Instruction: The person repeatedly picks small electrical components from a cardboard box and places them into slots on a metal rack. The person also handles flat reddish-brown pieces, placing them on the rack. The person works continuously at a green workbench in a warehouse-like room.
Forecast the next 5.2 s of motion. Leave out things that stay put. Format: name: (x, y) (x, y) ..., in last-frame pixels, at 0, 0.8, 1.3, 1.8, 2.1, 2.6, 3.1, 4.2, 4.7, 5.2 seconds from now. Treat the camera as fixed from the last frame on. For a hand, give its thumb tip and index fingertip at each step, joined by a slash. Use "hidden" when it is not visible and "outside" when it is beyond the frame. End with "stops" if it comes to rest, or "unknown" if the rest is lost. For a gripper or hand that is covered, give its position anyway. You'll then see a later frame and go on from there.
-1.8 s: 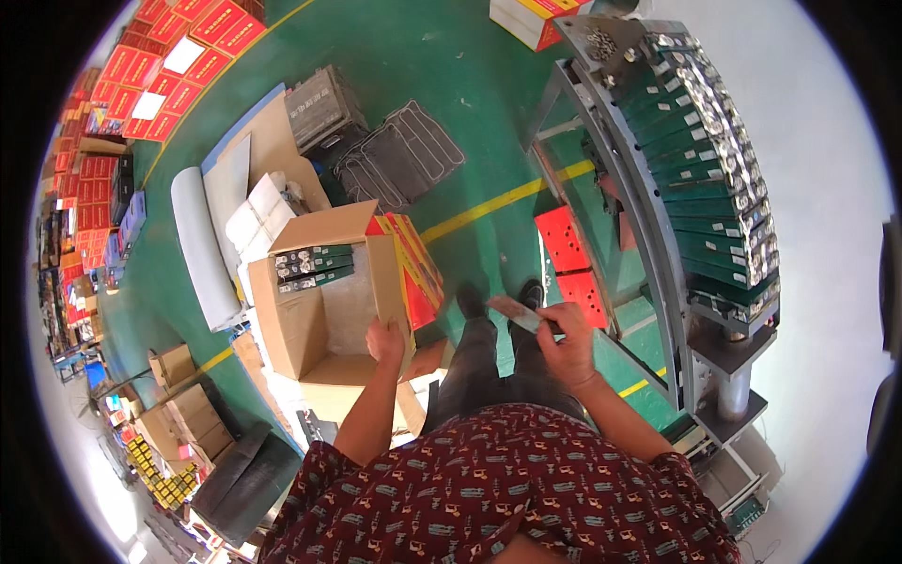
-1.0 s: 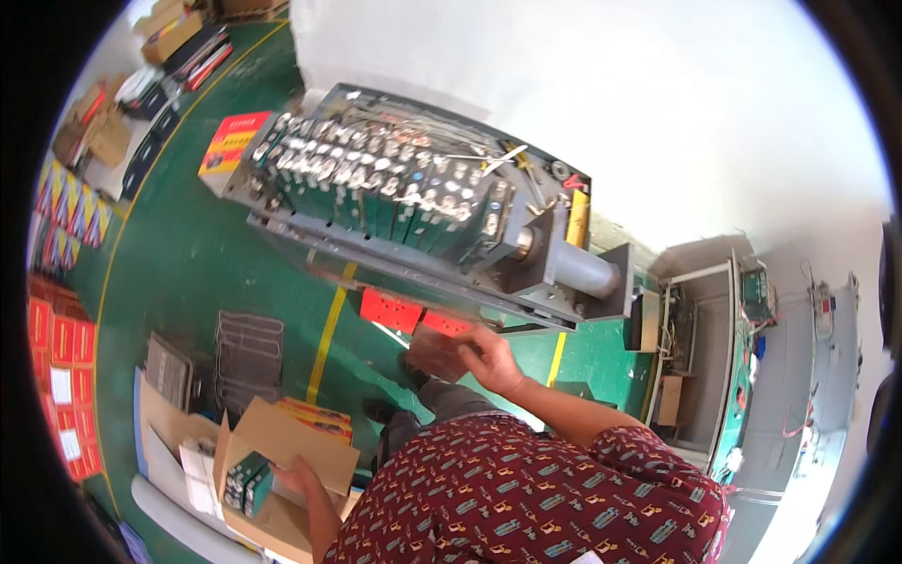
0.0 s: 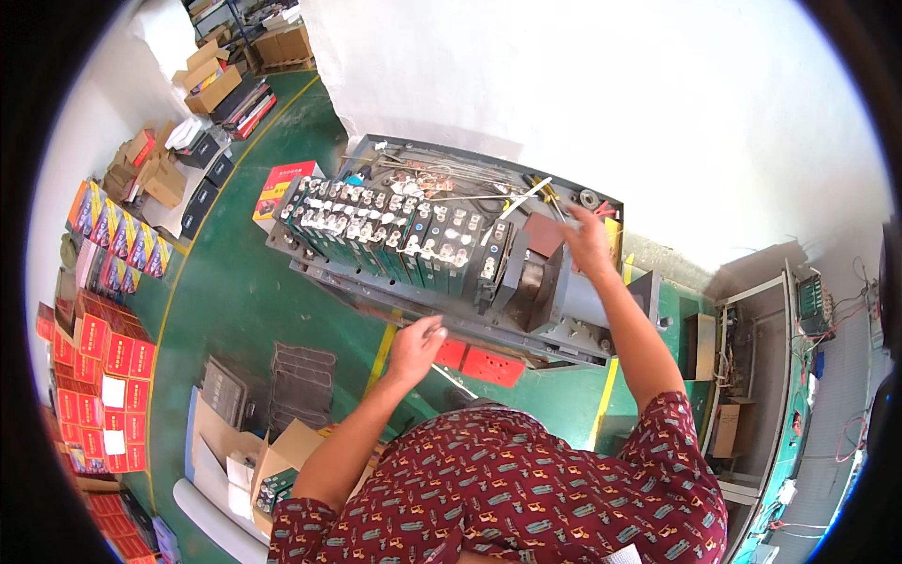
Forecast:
green battery cell: (490, 262) (493, 250) (489, 247) (483, 251) (484, 249) (438, 205) (254, 493) (312, 515) (309, 506) (300, 504)
left hand: (442, 330)/(438, 319) (494, 268)/(480, 262) (489, 264)/(474, 259) (493, 259)/(478, 244) (493, 252)/(476, 234) (411, 191)/(389, 161) (250, 505)/(239, 495) (312, 504)/(322, 512) (304, 501)/(317, 506) (289, 507)/(305, 505)
right hand: (560, 227)/(565, 210) (502, 244)/(509, 216) (503, 247)/(503, 221) (502, 245)/(509, 221) (499, 243)/(510, 220) (500, 241)/(508, 220) (533, 222)/(535, 208) (549, 200)/(547, 191) (551, 220)/(547, 212) (546, 231)/(550, 210)

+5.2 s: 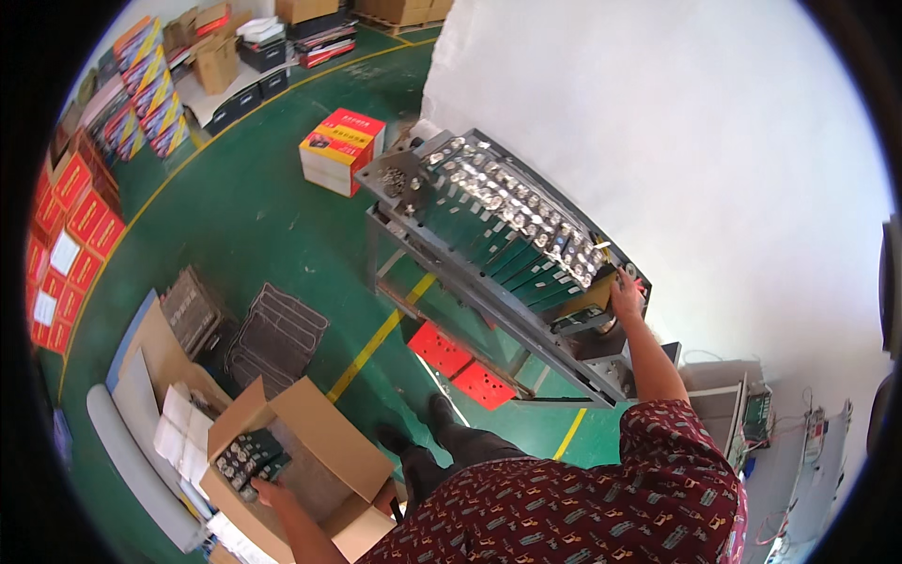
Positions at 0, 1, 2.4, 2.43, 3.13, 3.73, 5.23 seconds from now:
left hand: (245, 476)/(261, 477) (219, 470)/(212, 475) (494, 286)/(505, 249) (496, 284)/(507, 246) (503, 270)/(519, 230) (500, 267)/(518, 232) (521, 263)/(537, 242)
right hand: (612, 281)/(618, 266) (591, 283)/(600, 268) (519, 304)/(533, 276) (517, 300)/(535, 271) (509, 276)/(537, 246) (512, 277)/(535, 246) (530, 266)/(549, 240)

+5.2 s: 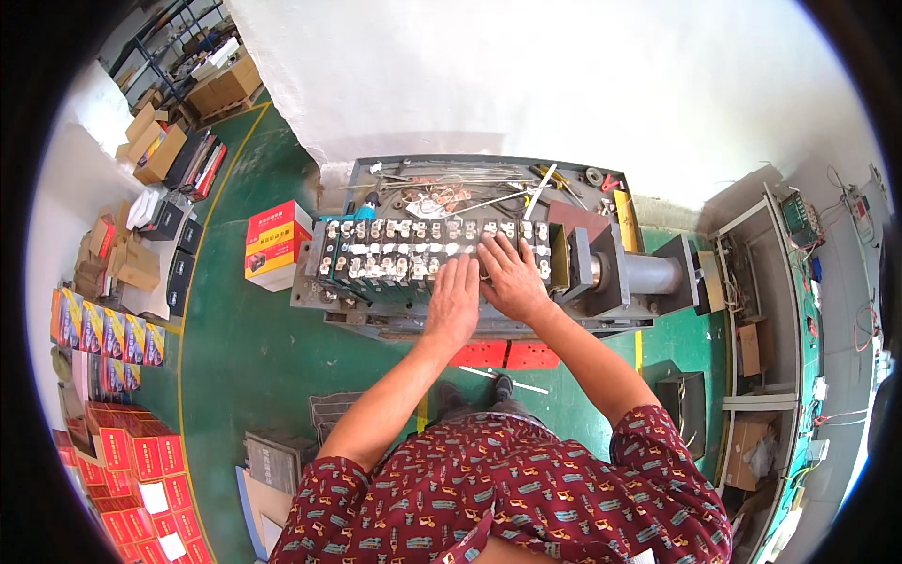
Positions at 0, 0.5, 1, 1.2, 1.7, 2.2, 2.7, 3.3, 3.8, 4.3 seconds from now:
left hand: (470, 290)/(471, 261) (474, 296)/(472, 259) (420, 292)/(421, 279) (455, 262)/(452, 257) (478, 249)/(466, 245) (469, 240)/(455, 241) (469, 249)/(469, 242) (465, 256)/(463, 248) (471, 249)/(466, 248) (340, 251)/(338, 250)
right hand: (482, 283)/(483, 247) (484, 282)/(483, 247) (487, 282)/(488, 253) (492, 280)/(487, 266) (484, 291)/(478, 281) (486, 287)/(480, 277) (483, 297)/(473, 281) (483, 296)/(472, 282) (486, 296)/(476, 280) (473, 296)/(466, 280)

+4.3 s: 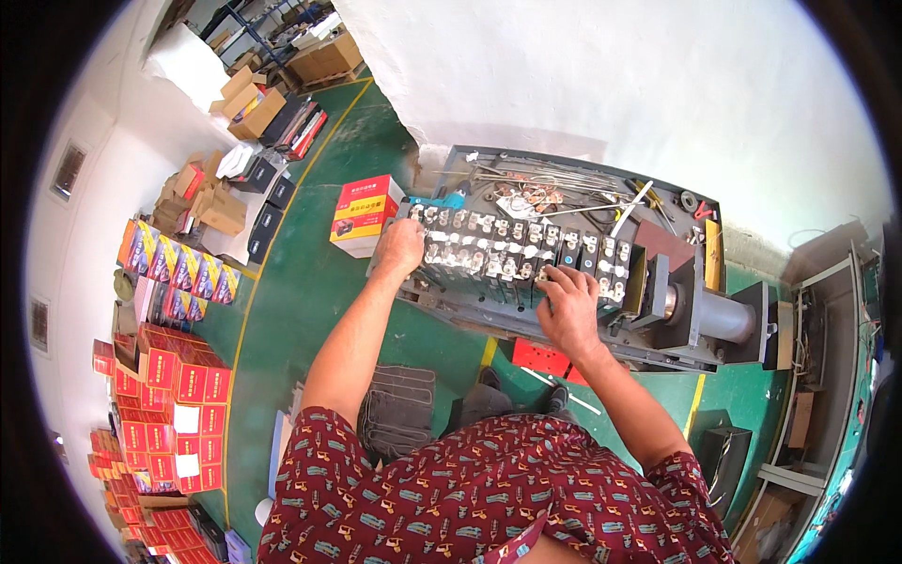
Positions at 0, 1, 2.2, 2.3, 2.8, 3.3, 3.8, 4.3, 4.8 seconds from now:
left hand: (423, 234)/(422, 232) (444, 235)/(436, 242) (438, 238)/(432, 246) (438, 237)/(431, 246) (465, 226)/(458, 235) (455, 221)/(447, 230) (439, 219)/(427, 226) (438, 234)/(435, 233) (449, 273)/(447, 273)
right hand: (545, 303)/(541, 286) (437, 288)/(433, 257) (433, 283)/(429, 253) (432, 283)/(430, 253) (432, 286)/(431, 256) (435, 283)/(429, 251) (468, 300)/(458, 286) (569, 397)/(566, 396) (575, 433)/(572, 433)

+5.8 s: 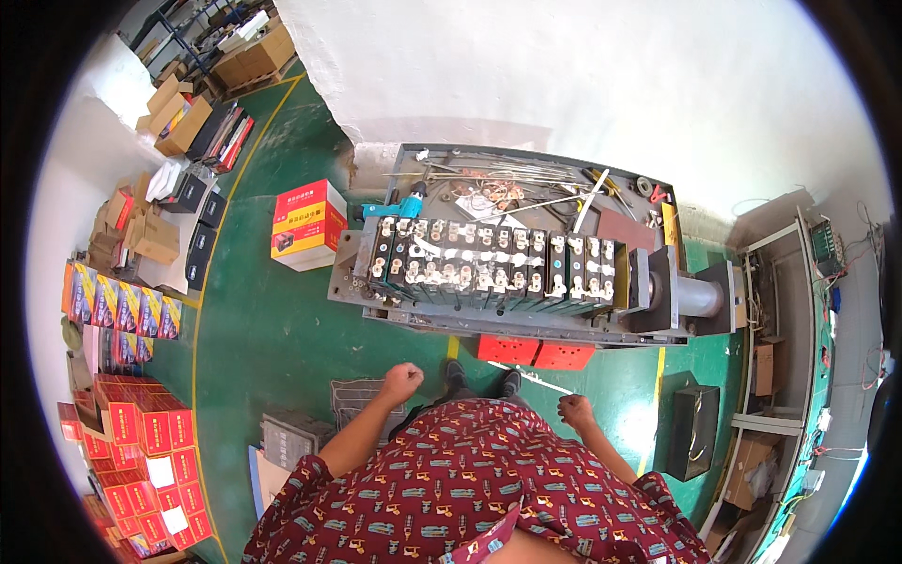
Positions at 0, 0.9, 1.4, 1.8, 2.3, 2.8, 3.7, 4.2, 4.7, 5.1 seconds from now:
left hand: (419, 377)/(417, 378) (411, 384)/(409, 385) (400, 389)/(397, 393) stops

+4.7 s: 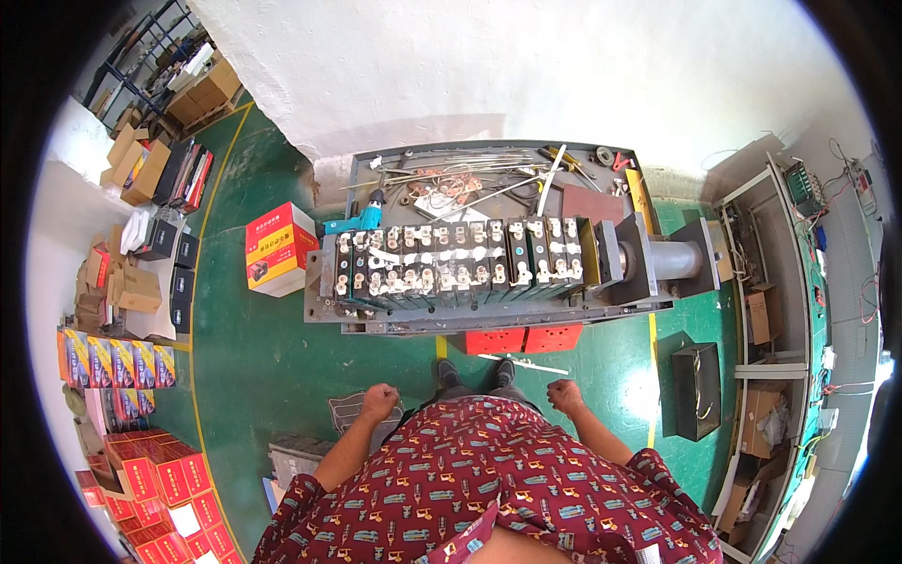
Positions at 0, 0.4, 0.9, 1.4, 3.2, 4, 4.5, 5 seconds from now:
left hand: (396, 393)/(394, 396) (395, 393)/(394, 397) (394, 391)/(395, 396) (400, 391)/(400, 393) (393, 254)/(384, 256) (453, 279)/(432, 240) (471, 297)/(454, 236) (396, 243)/(378, 257)
right hand: (547, 390)/(546, 393) (547, 389)/(545, 389) (545, 387)/(544, 389) (551, 389)/(547, 390) (450, 309)/(444, 268) (483, 227)/(482, 204) (475, 231)/(476, 221) (392, 318)/(369, 295)

